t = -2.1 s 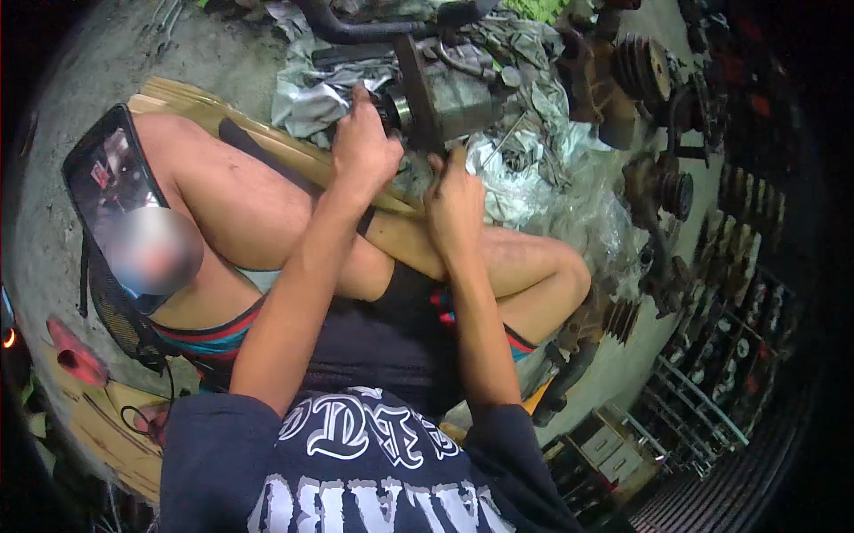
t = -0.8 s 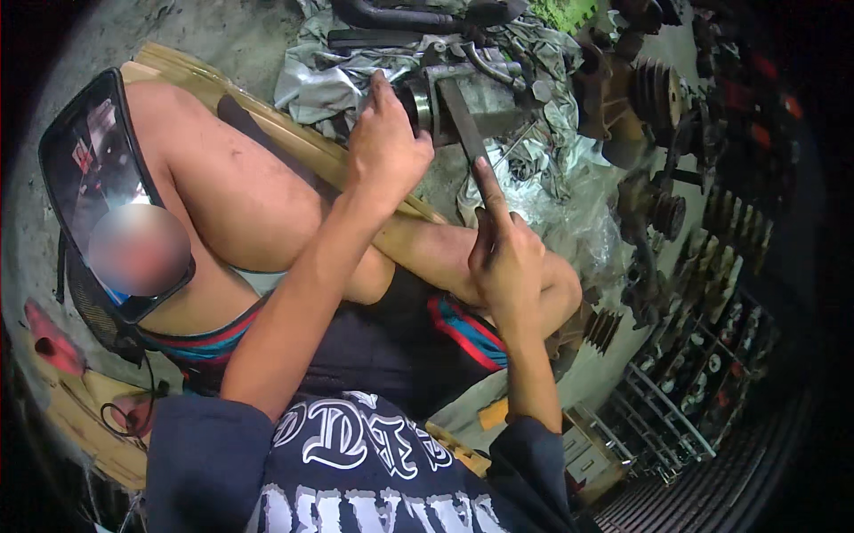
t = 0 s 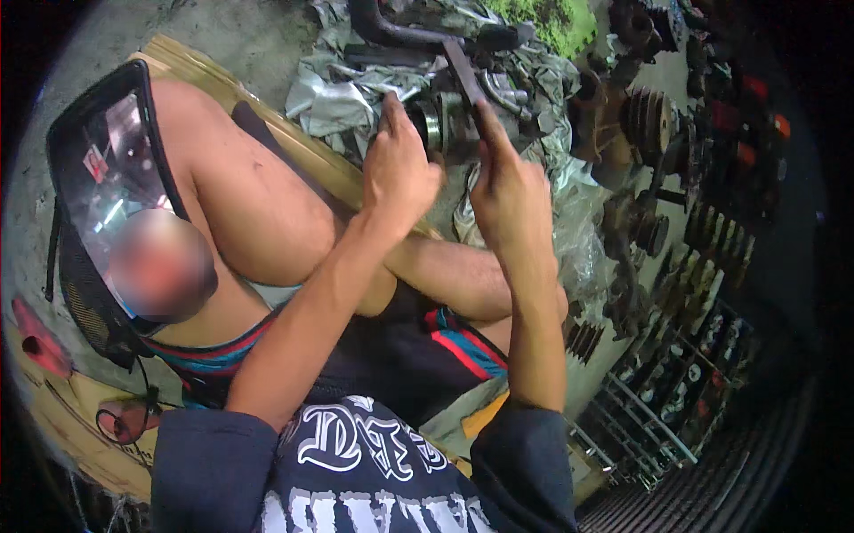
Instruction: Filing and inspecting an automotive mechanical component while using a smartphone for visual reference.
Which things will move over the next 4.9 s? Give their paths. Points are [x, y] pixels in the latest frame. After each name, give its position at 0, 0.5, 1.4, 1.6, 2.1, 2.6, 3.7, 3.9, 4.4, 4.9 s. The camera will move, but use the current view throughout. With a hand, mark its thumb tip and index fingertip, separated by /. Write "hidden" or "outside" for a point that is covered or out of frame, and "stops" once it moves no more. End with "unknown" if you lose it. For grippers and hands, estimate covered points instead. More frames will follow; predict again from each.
flat metal file: [471, 91] [567, 95] [463, 117] [490, 116] [453, 115] [455, 117] [466, 113] [463, 110] [526, 108] [537, 110]
left hand: [428, 155]/[388, 95] [448, 159]/[390, 99] [455, 165]/[390, 104] [457, 166]/[392, 105] [450, 162]/[387, 102] [453, 163]/[388, 110] [459, 150]/[389, 122] [424, 118]/[375, 116] [396, 122]/[384, 111] [421, 136]/[397, 113]
right hand: [487, 163]/[491, 106] [598, 174]/[601, 148] [511, 90]/[515, 82] [525, 99]/[535, 95] [507, 92]/[520, 57] [520, 106]/[526, 80] [523, 87]/[531, 86] [533, 88]/[541, 85] [583, 105]/[583, 100] [579, 147]/[571, 133]

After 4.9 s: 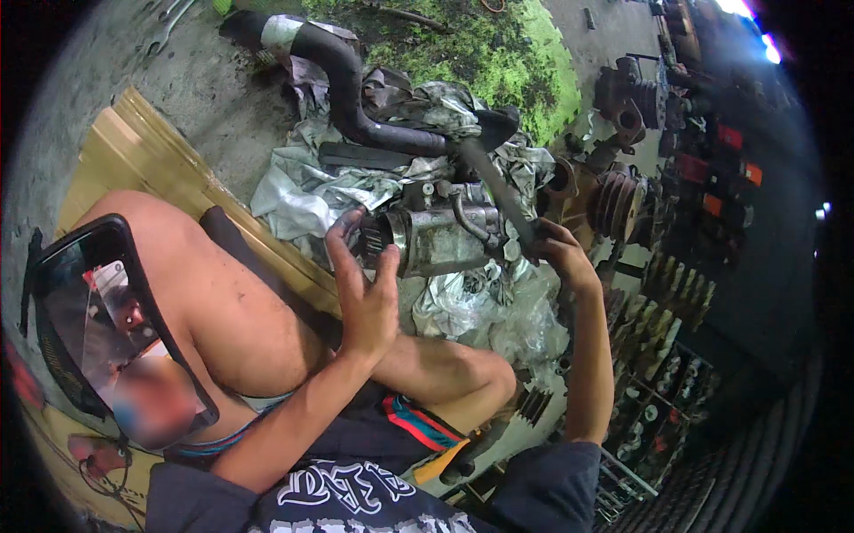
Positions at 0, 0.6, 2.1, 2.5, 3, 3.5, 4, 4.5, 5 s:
flat metal file: [502, 195] [496, 197] [458, 230] [416, 257] [399, 240] [468, 313] [413, 272] [395, 297] [399, 336]
left hand: [383, 245]/[360, 215] [394, 249]/[357, 215] [353, 232]/[352, 216] [333, 229]/[340, 219] [328, 221]/[336, 213] [335, 232]/[343, 225] [327, 223]/[335, 217] [306, 214]/[316, 201] [288, 190]/[309, 178]
right hand: [539, 236]/[533, 218] [539, 196]/[547, 190] [508, 296]/[524, 267] [442, 350]/[431, 286] [412, 322]/[415, 256] [477, 427]/[475, 370] [421, 371]/[418, 313] [390, 374]/[400, 340] [398, 405]/[410, 369]

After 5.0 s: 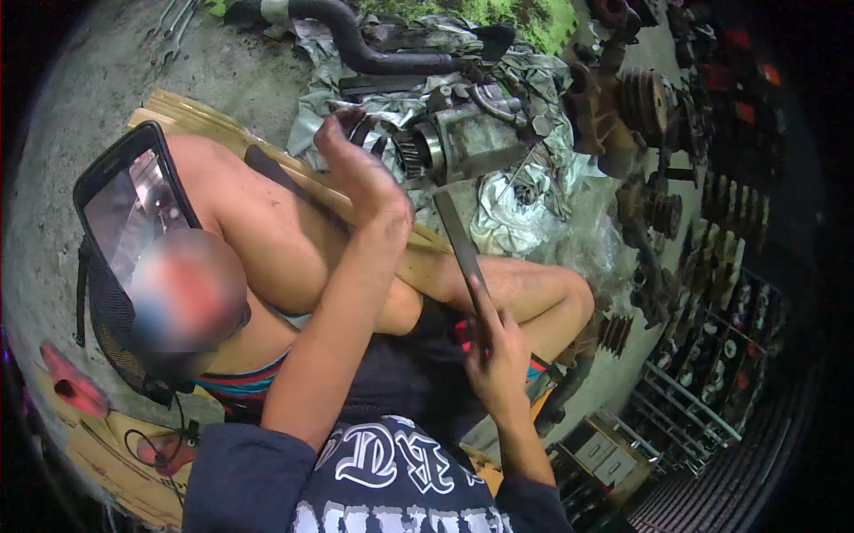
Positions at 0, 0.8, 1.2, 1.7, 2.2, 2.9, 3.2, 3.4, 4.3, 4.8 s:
flat metal file: [462, 247] [441, 193] [443, 182] [458, 177] [455, 177] [497, 164] [529, 158] [560, 164] [518, 164] [496, 145]
geared metal pump with black hose: [476, 136] [476, 136] [476, 136] [476, 136] [476, 136] [476, 136] [476, 136] [476, 136] [457, 134] [453, 125]
left hand: [323, 122]/[342, 112] [339, 116]/[354, 107] [333, 118]/[349, 113] [353, 112]/[365, 111] [388, 122]/[390, 122] [432, 142]/[406, 127] [507, 187]/[483, 156] [498, 149]/[474, 108] [442, 180]/[427, 82] [426, 172]/[412, 86]
right hand: [474, 327]/[478, 276] [457, 276]/[466, 229] [462, 275]/[473, 226] [459, 256]/[474, 231] [470, 238]/[472, 236] [486, 227]/[476, 223] [498, 221]/[500, 205] [528, 216]/[533, 201] [471, 203]/[527, 179] [427, 190]/[491, 168]

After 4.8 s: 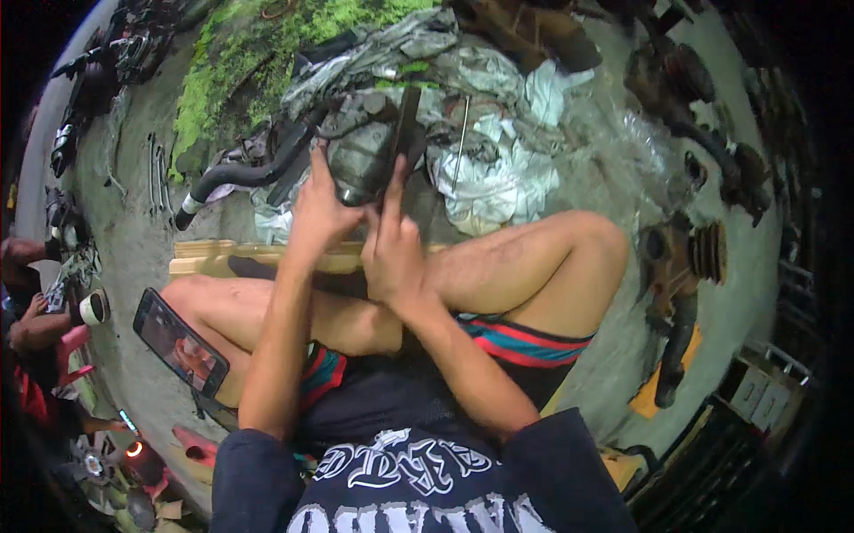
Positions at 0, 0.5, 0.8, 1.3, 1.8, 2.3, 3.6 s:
flat metal file: [400, 141] [402, 147] [445, 146] [407, 166] [416, 115] [403, 121] [424, 151]
left hand: [372, 200]/[319, 144] [384, 120]/[378, 85] [391, 114]/[390, 79] [365, 109]/[363, 89] [367, 104]/[359, 81] [358, 102]/[354, 82] [352, 97]/[351, 77]
right hand: [368, 218]/[407, 165] [375, 217]/[419, 167] [410, 193]/[448, 163] [390, 224]/[428, 179] [366, 189]/[413, 143] [356, 187]/[405, 144] [364, 211]/[412, 175]

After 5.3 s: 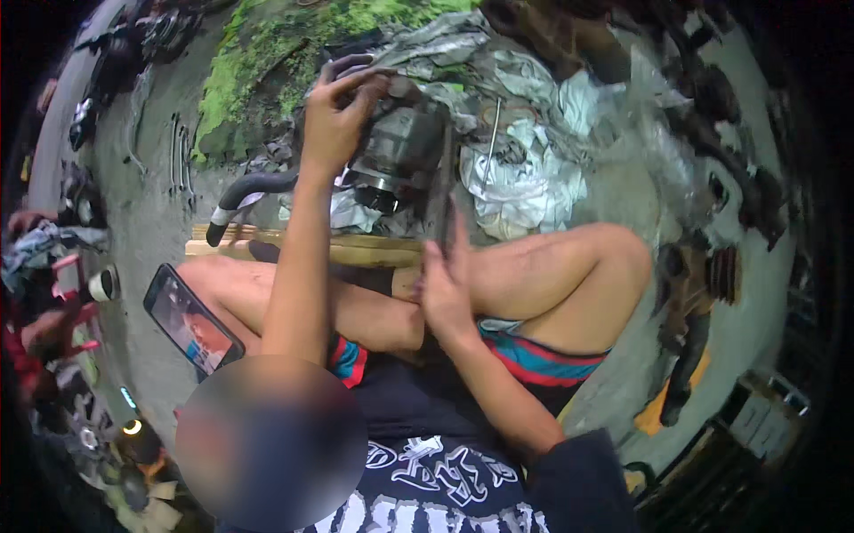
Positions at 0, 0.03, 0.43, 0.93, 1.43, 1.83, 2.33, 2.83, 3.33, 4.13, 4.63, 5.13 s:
flat metal file: [447, 187] [454, 174] [437, 180] [515, 53] [428, 83] [487, 19] [574, 79] [598, 107] [585, 84] [527, 71] stops
thin metal rod: [492, 144] [492, 144] [492, 144] [492, 144] [492, 144] [492, 144] hidden hidden hidden hidden [539, 57] [331, 74]
left hand: [371, 82]/[373, 67] [348, 73]/[355, 63] [253, 108]/[289, 86] [264, 99]/[300, 73] [224, 101]/[252, 70] [222, 104]/[249, 71] [620, 219]/[593, 234] [617, 231]/[589, 268] [624, 240]/[598, 259] [632, 258]/[613, 258] [603, 216]/[598, 206] [602, 215]/[591, 213]
right hand: [420, 236]/[452, 195] [436, 240]/[464, 197] [499, 230]/[472, 191] [558, 47]/[549, 37] [396, 37]/[429, 13] [512, 17]/[524, 15] [588, 120]/[595, 126] [606, 128]/[608, 138] [593, 127]/[601, 130] [577, 133]/[576, 127] [606, 90]/[598, 63] [498, 35]/[503, 37]

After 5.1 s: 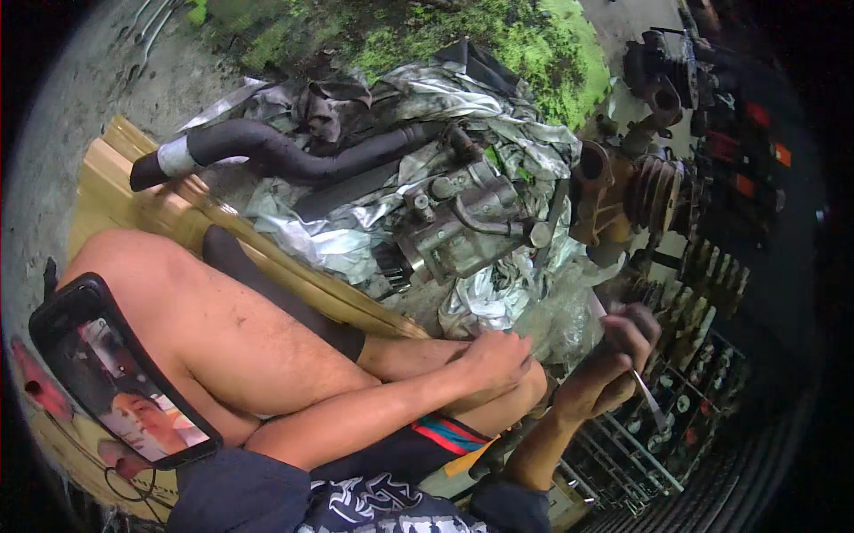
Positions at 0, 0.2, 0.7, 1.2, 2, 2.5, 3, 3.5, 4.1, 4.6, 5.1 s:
geared metal pump with black hose: [462, 229] [462, 229] [462, 229] [462, 229] [455, 224] [455, 210] [467, 242] [470, 269] [466, 275] [475, 282] [471, 282]
thin metal rod: [630, 365] [557, 270] [573, 386] [604, 292] [523, 198] [521, 181] hidden hidden [536, 296] [546, 333] [540, 319]
left hand: [528, 357]/[517, 347] [524, 360]/[514, 351] [528, 360]/[521, 355] [515, 365]/[507, 353] [425, 247]/[387, 211] [448, 233]/[391, 198] [490, 202]/[465, 194] [497, 225]/[476, 195] [485, 240]/[471, 221] [482, 248]/[469, 227] [484, 253]/[474, 235]
right hand: [642, 348]/[631, 317] [594, 297]/[614, 275] [604, 332]/[581, 313] [612, 307]/[588, 267] [508, 188]/[493, 159] [508, 173]/[502, 139] [522, 231]/[519, 212] [538, 259]/[519, 248] [529, 256]/[516, 245] [541, 272]/[543, 259] [540, 264]/[542, 251]

